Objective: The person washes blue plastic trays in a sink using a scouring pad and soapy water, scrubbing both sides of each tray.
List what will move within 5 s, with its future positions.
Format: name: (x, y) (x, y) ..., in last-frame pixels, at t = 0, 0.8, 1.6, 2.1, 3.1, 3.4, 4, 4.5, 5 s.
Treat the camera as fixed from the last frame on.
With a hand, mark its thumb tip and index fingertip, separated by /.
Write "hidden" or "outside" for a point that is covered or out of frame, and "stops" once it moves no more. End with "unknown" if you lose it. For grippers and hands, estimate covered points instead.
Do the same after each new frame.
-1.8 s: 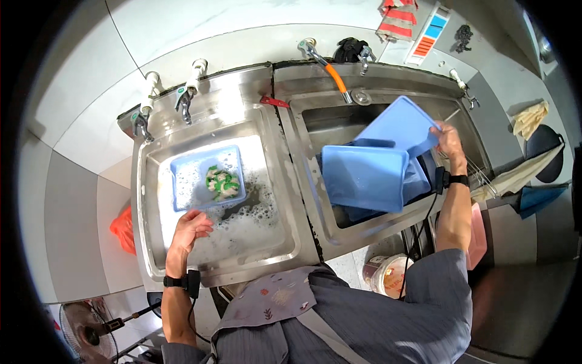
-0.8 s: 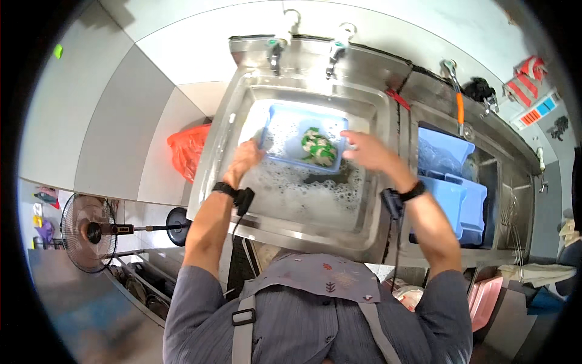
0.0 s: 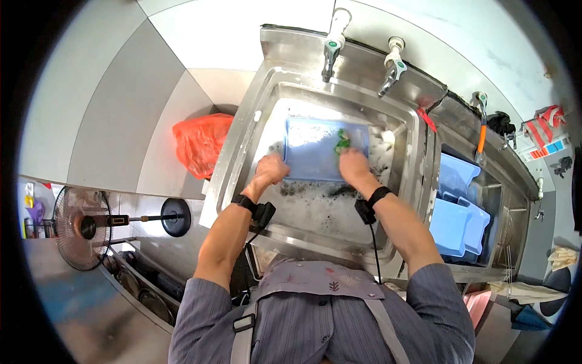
blue plastic tray: (326, 150) (322, 160) (317, 160) (326, 155) (308, 148) (311, 151) (298, 141) (317, 138) (299, 147)
green and white scouring pad: (343, 143) (291, 133) (340, 142) (293, 151) (367, 154) (352, 119) (346, 165) (356, 172) (345, 169)
left hand: (283, 170)/(279, 176) (294, 171)/(292, 170) (290, 150)/(291, 154) (275, 134)/(305, 140) (278, 142)/(281, 139) (283, 146)/(285, 142) (266, 139)/(269, 135) (242, 135)/(244, 135) (269, 156)/(268, 143)
right hand: (345, 160)/(349, 154) (294, 140)/(290, 127) (345, 151)/(349, 139) (288, 164)/(294, 142) (370, 148)/(370, 142) (354, 123)/(352, 113) (345, 156)/(348, 139) (365, 139)/(365, 120) (351, 171)/(347, 163)

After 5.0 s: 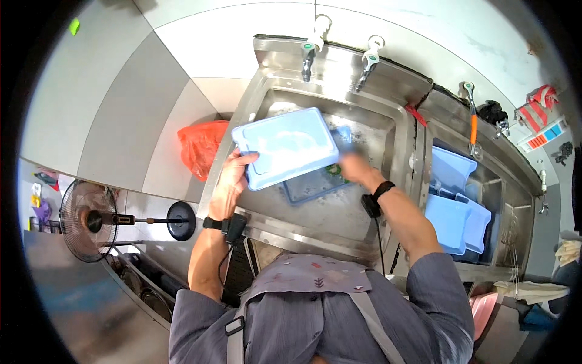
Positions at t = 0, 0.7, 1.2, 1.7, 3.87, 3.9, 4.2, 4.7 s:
blue plastic tray: (286, 147) (288, 164) (302, 157) (297, 157) (249, 121) (249, 119) (234, 118) (304, 157)
green and white scouring pad: (335, 168) (349, 151) (265, 141) (294, 120) (302, 135) (302, 137) (294, 166) hidden
left hand: (258, 155)/(257, 144) (271, 172)/(269, 163) (286, 168)/(282, 153) (284, 168)/(282, 150) (249, 128)/(241, 120) (247, 126)/(239, 118) (225, 128)/(222, 118) (266, 159)/(270, 150)
right hand: (340, 170)/(336, 163) (350, 156)/(353, 151) (272, 150)/(266, 134) (297, 120)/(295, 122) (302, 142)/(299, 139) (299, 144)/(297, 142) (302, 158)/(306, 150) (326, 188)/(316, 175)

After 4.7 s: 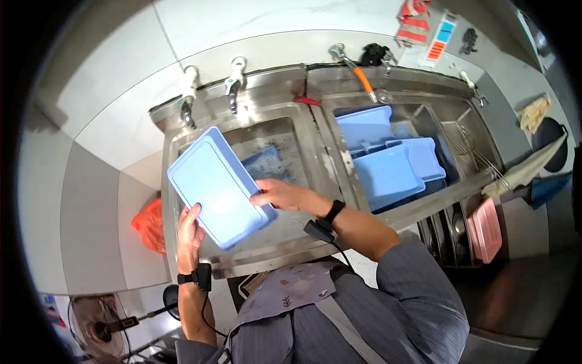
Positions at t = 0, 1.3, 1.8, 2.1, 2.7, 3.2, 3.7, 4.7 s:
blue plastic tray: (219, 187) (393, 126) stops
blue plastic tray: (266, 171) (251, 187) (249, 185) (252, 184) (247, 184) (243, 182) (245, 186) (238, 188)
green and white scouring pad: hidden (241, 200) (246, 182) (250, 185) (242, 172) (226, 166) (215, 174) (234, 173)
left hand: (199, 205)/(202, 196) (227, 210)/(223, 212) (223, 206)/(223, 208) (222, 203)/(220, 203) (222, 202)/(221, 205) (220, 194)/(214, 193) (226, 203)/(224, 192) (200, 190)/(217, 192)
right hand: (254, 204)/(244, 197) (256, 207)/(245, 191) (260, 169)/(253, 165) (260, 184)/(258, 178) (247, 172)/(246, 161) (229, 171)/(225, 160) (220, 179)/(210, 165) (236, 177)/(240, 165)

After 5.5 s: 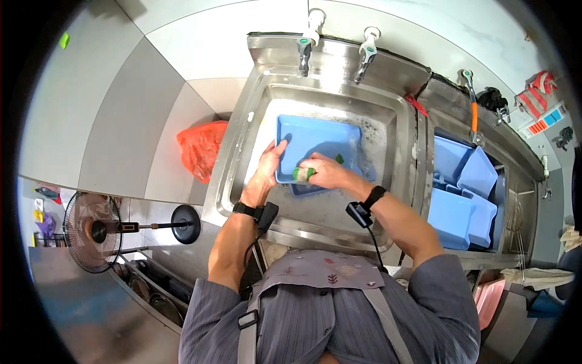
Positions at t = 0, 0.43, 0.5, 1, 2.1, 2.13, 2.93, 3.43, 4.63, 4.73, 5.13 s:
blue plastic tray: (317, 150) (306, 154) (307, 152) (306, 136) (309, 151) (309, 152) (297, 158) (309, 161) (314, 158) (313, 158) (304, 148)
green and white scouring pad: (305, 173) (334, 145) (334, 141) (279, 162) (343, 148) (343, 146) (354, 121) (366, 148) (341, 134) (343, 131) (338, 111)
left hand: (286, 141)/(291, 136) (273, 143)/(278, 140) (275, 142)/(278, 139) (273, 135)/(276, 129) (262, 148)/(269, 134) (263, 149)/(271, 135) (271, 152)/(264, 140) (283, 156)/(273, 144) (300, 142)/(289, 139) (297, 142)/(287, 140) (272, 143)/(257, 136)
right hand: (311, 178)/(301, 167) (342, 152)/(338, 141) (341, 150)/(340, 138) (278, 164)/(281, 151) (349, 137)/(343, 139) (340, 143)/(336, 143) (352, 126)/(356, 114) (364, 126)/(370, 126) (343, 121)/(341, 124) (348, 119)/(345, 123) (343, 97)/(342, 106)

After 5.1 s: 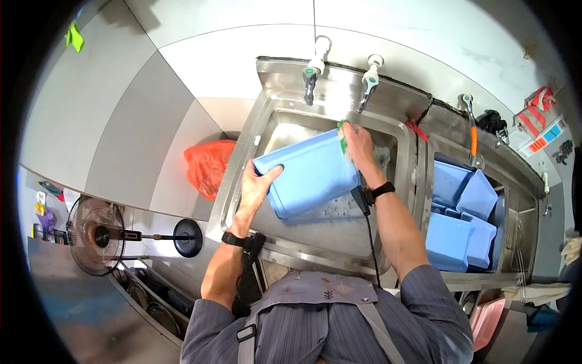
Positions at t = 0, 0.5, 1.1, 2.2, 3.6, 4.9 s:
blue plastic tray: (308, 173) (306, 183) (299, 162) (265, 133) (475, 186) (470, 214)
blue plastic tray: (335, 206) (335, 206) (335, 206) (335, 206) (331, 198) (318, 188)
green and white scouring pad: (343, 136) (308, 130) (331, 144) (305, 192) (319, 185) (335, 143)
left hand: (278, 167)/(264, 160) (307, 176)/(300, 162) (297, 156)/(290, 148) (256, 133)/(249, 131) (295, 189)/(288, 180) (278, 179)/(277, 177)
right hand: (347, 124)/(346, 133) (309, 123)/(314, 125) (337, 137)/(333, 144) (304, 184)/(301, 185) (448, 217)/(443, 209) (341, 150)/(341, 144)

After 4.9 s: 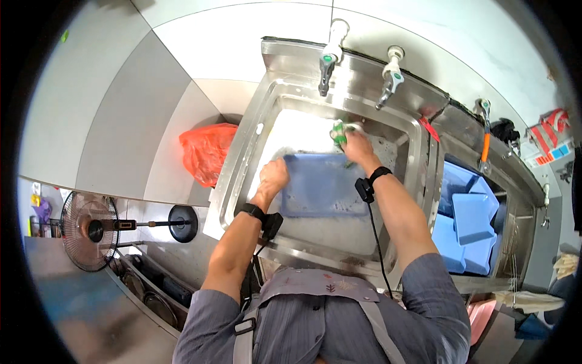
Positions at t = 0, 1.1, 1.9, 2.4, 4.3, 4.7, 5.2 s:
blue plastic tray: (325, 185) (325, 194) (330, 194) (332, 195) (340, 185) (335, 180) (336, 180)
green and white scouring pad: (341, 134) (302, 169) (359, 167) (321, 170) (332, 162) (317, 200) (381, 157)
left hand: (280, 169)/(279, 167) (286, 176)/(283, 175) (291, 188)/(290, 186) (296, 176)/(296, 173) (298, 177)/(298, 177) (294, 178)/(295, 172) (296, 165)/(295, 162)
right hand: (347, 141)/(348, 135) (309, 163)/(305, 154) (370, 159)/(372, 154) (330, 170)/(332, 164) (321, 176)/(327, 165) (323, 221)/(320, 211) (379, 163)/(381, 158)

